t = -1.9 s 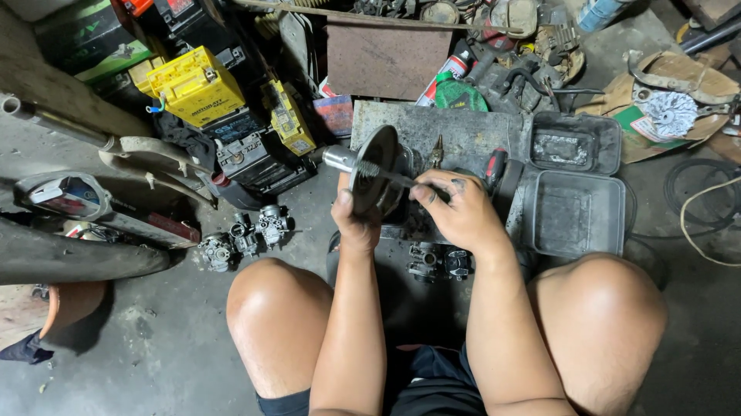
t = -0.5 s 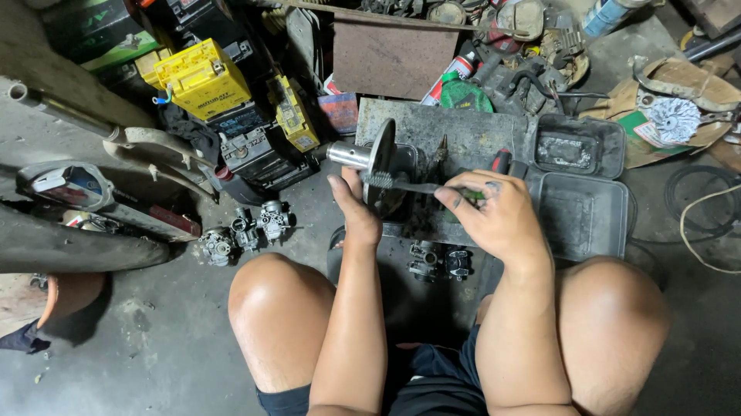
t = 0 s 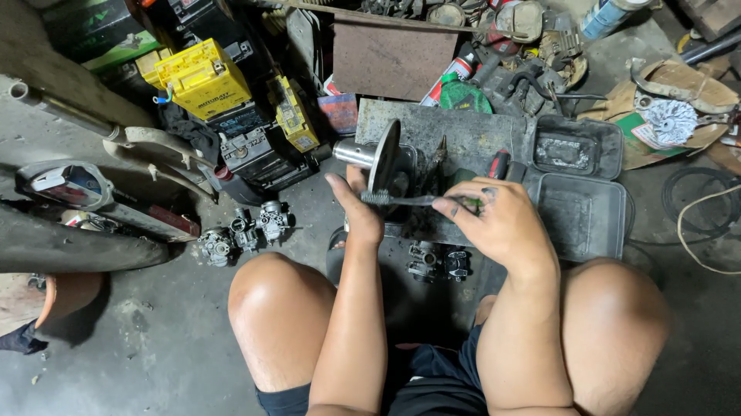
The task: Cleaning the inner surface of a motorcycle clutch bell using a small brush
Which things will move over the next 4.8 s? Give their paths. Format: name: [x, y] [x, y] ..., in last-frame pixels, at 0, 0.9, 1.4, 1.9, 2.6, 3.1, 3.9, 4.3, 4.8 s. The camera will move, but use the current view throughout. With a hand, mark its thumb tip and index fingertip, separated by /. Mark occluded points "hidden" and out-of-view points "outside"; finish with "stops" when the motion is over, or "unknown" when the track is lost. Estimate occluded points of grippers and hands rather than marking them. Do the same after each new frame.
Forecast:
round metal clutch pulley with shaft: [381, 159] [378, 157] [378, 157] [380, 159] [372, 159] [366, 159] [359, 157] [381, 162] [437, 221]
small green-handled brush: [417, 201] [431, 169] [422, 183] [424, 189] [411, 200] [419, 191] [425, 173] [475, 145] [495, 153]
left hand: [330, 175]/[361, 139] [332, 173]/[365, 142] [344, 179]/[364, 135] [329, 176]/[361, 137] [321, 176]/[349, 140] [328, 181]/[344, 143] [331, 182]/[336, 141] [346, 183]/[365, 138] [411, 215]/[454, 216]
right hand: [442, 197]/[442, 204] [442, 178]/[440, 179] [442, 190]/[436, 194] [433, 194]/[430, 198] [431, 203]/[429, 211] [435, 194]/[430, 201] [442, 181]/[439, 190] [468, 163]/[463, 178] [478, 169]/[464, 168]

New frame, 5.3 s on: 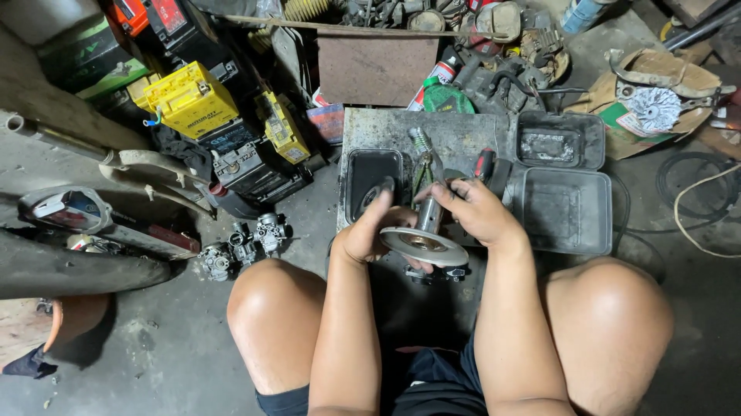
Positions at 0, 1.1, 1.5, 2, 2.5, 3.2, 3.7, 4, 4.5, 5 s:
round metal clutch pulley with shaft: [425, 240] [391, 177] [388, 183] [390, 189] [375, 192] [366, 190] [356, 190] [345, 185] stops
small green-handled brush: [437, 165] [424, 142] [418, 174] [432, 162] [431, 168] [429, 166] [431, 171] [417, 190] [412, 195] [398, 203]
left hand: [382, 192]/[422, 233] [412, 193]/[381, 139] [388, 194]/[379, 138] [385, 207]/[381, 152] [335, 198]/[382, 138] [305, 188]/[374, 135] [294, 189]/[363, 131] [285, 187]/[345, 126] [288, 186]/[341, 127] [277, 187]/[337, 129]
right hand: [430, 184]/[423, 201] [433, 171]/[434, 167] [448, 184]/[447, 190] [458, 177]/[458, 180] [447, 178]/[444, 183] [448, 175]/[447, 174] [448, 174]/[449, 171] [443, 190]/[443, 186] [433, 194]/[433, 193] [419, 202]/[417, 200]

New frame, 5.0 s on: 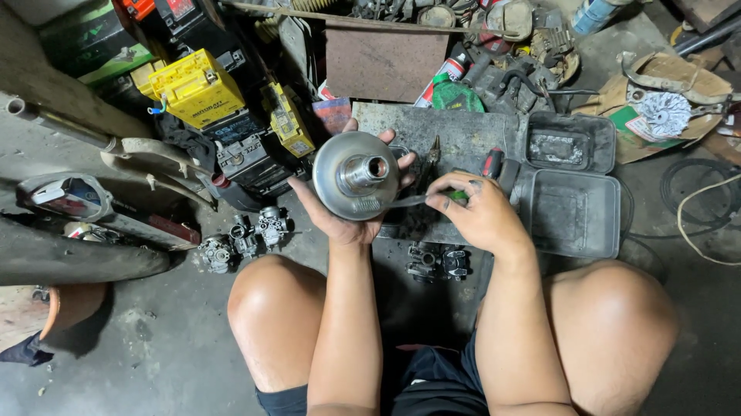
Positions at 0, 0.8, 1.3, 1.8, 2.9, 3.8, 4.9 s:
small green-handled brush: [409, 201] [408, 210] [401, 206] [420, 170] [399, 186] [415, 193] [431, 168]
left hand: [287, 181]/[350, 123] [290, 178]/[345, 123] [281, 183]/[326, 126] [282, 182]/[329, 124] [297, 182]/[339, 134] [301, 183]/[341, 127] [318, 181]/[362, 126]
right hand: [430, 200]/[428, 199] [429, 205]/[429, 204] [425, 202]/[423, 211] [439, 182]/[437, 184] [423, 193]/[423, 189] [437, 194]/[435, 193] [450, 180]/[444, 184]

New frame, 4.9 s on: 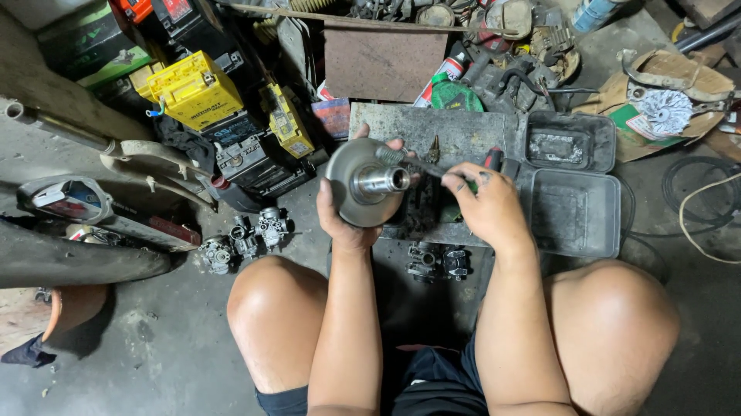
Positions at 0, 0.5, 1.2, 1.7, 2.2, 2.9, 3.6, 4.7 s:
round metal clutch pulley with shaft: [365, 183] [353, 181] [345, 182] [352, 182] [356, 185] [366, 189] stops
small green-handled brush: [430, 168] [437, 159] [441, 163] [432, 174] [438, 174] [432, 183] [434, 185] [443, 184]
left hand: [316, 182]/[360, 127] [305, 188]/[336, 126] [305, 195]/[322, 125] [314, 198]/[333, 125] [314, 200]/[343, 125] [320, 198]/[368, 129] [316, 196]/[369, 128] [312, 194]/[363, 129]
right hand: [448, 180]/[443, 183] [456, 170]/[451, 175] [463, 166]/[458, 170] [455, 176]/[447, 182] [460, 174]/[451, 179] [450, 178]/[445, 179] [453, 179]/[448, 184] [459, 179]/[452, 185]

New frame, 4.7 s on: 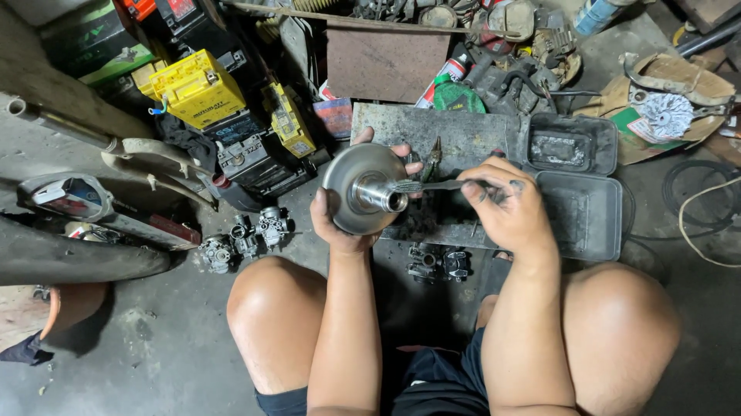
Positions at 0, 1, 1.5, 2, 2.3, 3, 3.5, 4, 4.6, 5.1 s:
round metal clutch pulley with shaft: [365, 190] [355, 183] [354, 183] [355, 184] [353, 185] [355, 185] [351, 184] [359, 185] stops
small green-handled brush: [446, 185] [429, 194] [435, 193] [429, 199] [433, 195] [439, 193] [445, 188] [424, 200] [430, 181] [440, 173]
left hand: [315, 193]/[366, 128] [307, 189]/[344, 125] [307, 192]/[343, 125] [308, 192]/[344, 126] [306, 193]/[342, 125] [308, 192]/[346, 126] [304, 192]/[341, 125] [311, 194]/[350, 125] [327, 195]/[353, 127] [324, 197]/[356, 127]
right hand: [462, 180]/[455, 186] [450, 189]/[449, 186] [456, 188]/[454, 185] [449, 192]/[448, 188] [455, 189]/[453, 187] [458, 189]/[457, 187] [466, 188]/[464, 186] [446, 192]/[445, 189] [452, 181]/[451, 181] [465, 176]/[462, 176]

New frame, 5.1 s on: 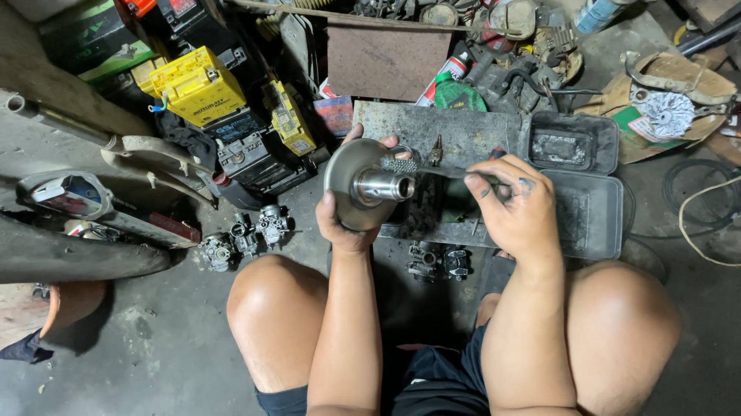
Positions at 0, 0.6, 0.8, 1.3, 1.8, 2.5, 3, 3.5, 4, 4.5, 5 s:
round metal clutch pulley with shaft: [362, 185] [348, 183] [349, 183] [348, 183] [348, 186] [345, 186] [348, 184] [346, 183] [338, 181] [335, 181] [348, 180]
small green-handled brush: [441, 171] [432, 193] [434, 182] [434, 176] [430, 186] [421, 190] [417, 182] [408, 184] [394, 186] [392, 187] [423, 175]
left hand: [325, 196]/[357, 125] [293, 191]/[337, 123] [294, 186]/[336, 123] [292, 190]/[340, 123] [293, 189]/[342, 125] [290, 189]/[339, 125] [291, 188]/[339, 125] [292, 190]/[334, 122] [281, 193]/[319, 124] [280, 192]/[315, 126] [294, 167]/[355, 123]
right hand: [467, 174]/[463, 175] [457, 188]/[452, 188] [456, 181]/[450, 182] [459, 177]/[455, 178] [454, 182]/[449, 183] [445, 188]/[442, 188] [443, 186]/[438, 188] [439, 194]/[427, 200] [431, 210]/[417, 213] [425, 209]/[415, 207] [451, 182]/[444, 174]

